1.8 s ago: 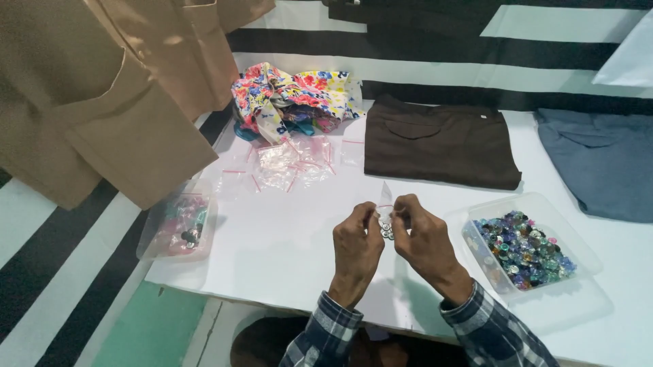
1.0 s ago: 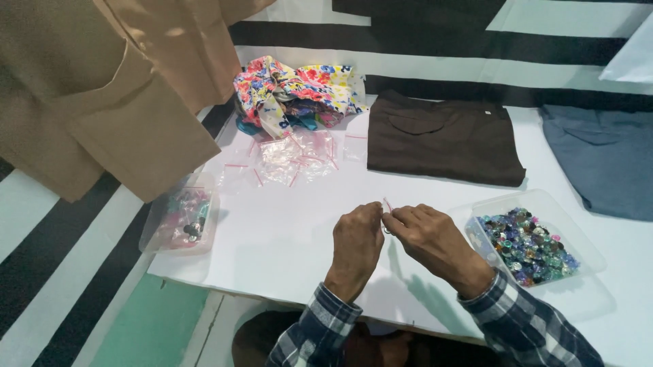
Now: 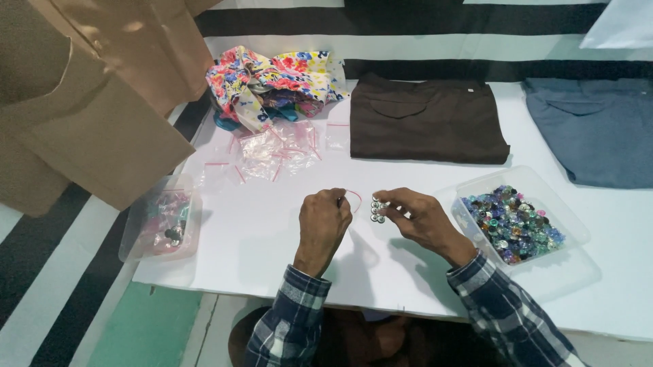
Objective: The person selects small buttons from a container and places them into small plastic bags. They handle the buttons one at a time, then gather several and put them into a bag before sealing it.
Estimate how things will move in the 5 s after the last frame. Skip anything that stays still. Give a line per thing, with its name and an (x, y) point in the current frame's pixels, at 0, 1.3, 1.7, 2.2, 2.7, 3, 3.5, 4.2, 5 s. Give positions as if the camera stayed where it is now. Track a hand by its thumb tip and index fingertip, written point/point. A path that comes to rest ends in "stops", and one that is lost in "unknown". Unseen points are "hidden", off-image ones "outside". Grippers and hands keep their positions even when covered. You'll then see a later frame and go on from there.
small silver button: (375, 198) (380, 200) (360, 197) (358, 197) hidden hidden hidden hidden hidden
small silver button: hidden hidden hidden hidden hidden (382, 199) hidden hidden (366, 201)
left hand: (338, 203)/(344, 197) (340, 197)/(344, 186) (355, 198)/(353, 188) (348, 189)/(352, 184) (345, 192)/(352, 186) (340, 196)/(348, 186) (341, 196)/(347, 183) (350, 195)/(354, 185) (359, 197)/(363, 189)
right hand: (382, 214)/(374, 196) (381, 204)/(379, 198) (366, 200)/(360, 194) (371, 210)/(364, 207) (373, 198)/(366, 184) (390, 214)/(384, 206) (385, 203)/(383, 194) (378, 195)/(371, 189) (368, 204)/(364, 196)

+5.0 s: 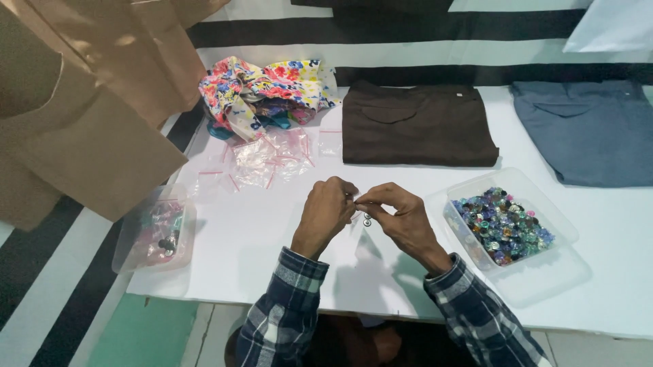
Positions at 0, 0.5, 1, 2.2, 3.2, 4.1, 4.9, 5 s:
small clear zip bag: (355, 211) (352, 207) (346, 208) (345, 207) (352, 210) (353, 213) (342, 213) (342, 213)
small silver button: (367, 222) (367, 222) (367, 222) (367, 222) hidden (363, 205) hidden hidden
small silver button: (366, 215) (366, 215) (366, 215) (369, 214) (353, 203) hidden hidden hidden
left hand: (350, 201)/(354, 193) (341, 197)/(348, 190) (337, 200)/(343, 193) (335, 196)/(342, 193) (343, 200)/(354, 203) (343, 203)/(351, 204) (332, 201)/(341, 199) (331, 202)/(340, 199)
right hand: (359, 207)/(354, 199) (371, 197)/(363, 193) (380, 205)/(376, 198) (375, 216)/(370, 209) (366, 207)/(356, 209) (365, 207)/(362, 196) (372, 212)/(367, 204) (370, 211)/(366, 206)

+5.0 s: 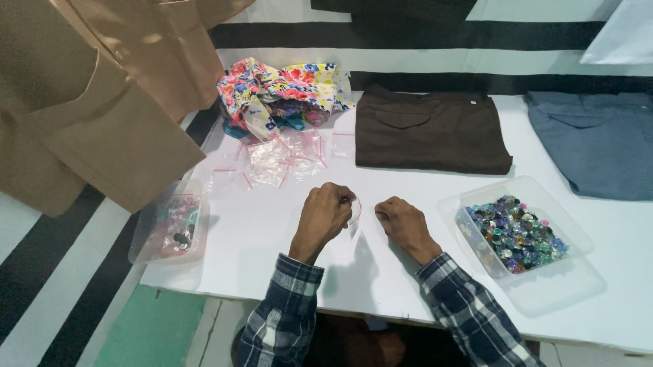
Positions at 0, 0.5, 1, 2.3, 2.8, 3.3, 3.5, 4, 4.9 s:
small clear zip bag: (354, 214) (366, 215) (364, 211) (366, 214) (379, 214) (361, 217) (357, 220) (349, 208) (181, 213)
left hand: (344, 203)/(352, 201) (358, 203)/(367, 205) (352, 200)/(361, 201) (358, 203)/(368, 205) (367, 199)/(358, 177) (362, 209)/(359, 198) (357, 208)/(358, 203) (340, 197)/(342, 197) (164, 249)/(158, 251)
right hand: (381, 215)/(377, 209) (373, 208)/(370, 201) (383, 202)/(373, 195) (378, 209)/(369, 208) (377, 208)/(376, 198) (361, 206)/(357, 204) (358, 206)/(355, 208) (350, 227)/(348, 219) (182, 208)/(188, 199)

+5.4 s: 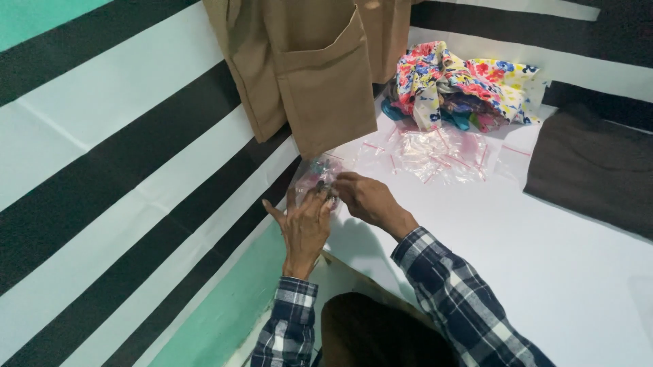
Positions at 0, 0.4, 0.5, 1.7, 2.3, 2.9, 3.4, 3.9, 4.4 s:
small clear zip bag: (326, 191) (352, 193) (366, 199) hidden hidden hidden hidden hidden hidden
left hand: (329, 202)/(328, 194) (342, 210)/(343, 199) (358, 212)/(361, 200) outside outside (647, 312)/outside (652, 322)/outside outside outside
right hand: (337, 192)/(329, 184) (357, 203)/(356, 189) (376, 212)/(377, 190) outside outside outside outside outside outside

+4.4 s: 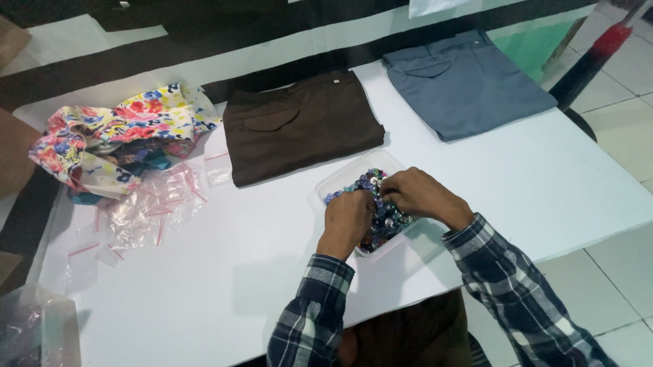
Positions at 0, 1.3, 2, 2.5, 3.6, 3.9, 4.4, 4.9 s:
left hand: (363, 211)/(369, 207) (385, 190)/(383, 179) (387, 191)/(387, 176) (386, 188)/(387, 177) (364, 204)/(369, 198) (366, 202)/(369, 194) (367, 205)/(369, 197) (366, 207)/(370, 202)
right hand: (387, 197)/(381, 196) (395, 186)/(390, 173) (394, 189)/(390, 174) (394, 178)/(387, 176) (388, 187)/(378, 179) (392, 185)/(376, 171) (394, 184)/(379, 176) (394, 187)/(384, 183)

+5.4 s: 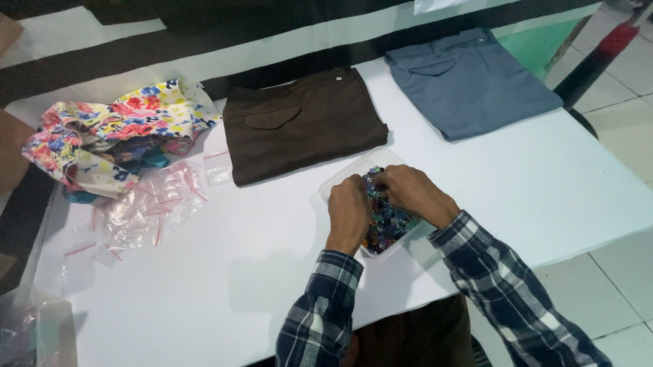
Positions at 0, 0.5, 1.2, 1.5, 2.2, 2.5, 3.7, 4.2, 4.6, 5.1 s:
small dark brown button: hidden hidden hidden hidden hidden hidden (369, 179) (280, 232) (264, 240) (270, 242)
small dark brown button: hidden hidden hidden hidden hidden hidden (374, 179) (283, 232) (272, 238) (275, 242)
left hand: (359, 197)/(363, 192) (364, 190)/(369, 180) (375, 188)/(373, 178) (377, 192)/(375, 180) (365, 207)/(368, 197) (367, 208)/(371, 199) (371, 182)/(367, 172) (280, 235)/(276, 227) (263, 242)/(263, 236) (261, 241)/(265, 235)
right hand: (385, 193)/(380, 188) (387, 192)/(378, 182) (390, 189)/(374, 179) (380, 192)/(376, 177) (394, 190)/(384, 183) (390, 197)/(378, 194) (380, 185)/(373, 172) (289, 237)/(281, 227) (274, 239)/(270, 233) (278, 238)/(274, 230)

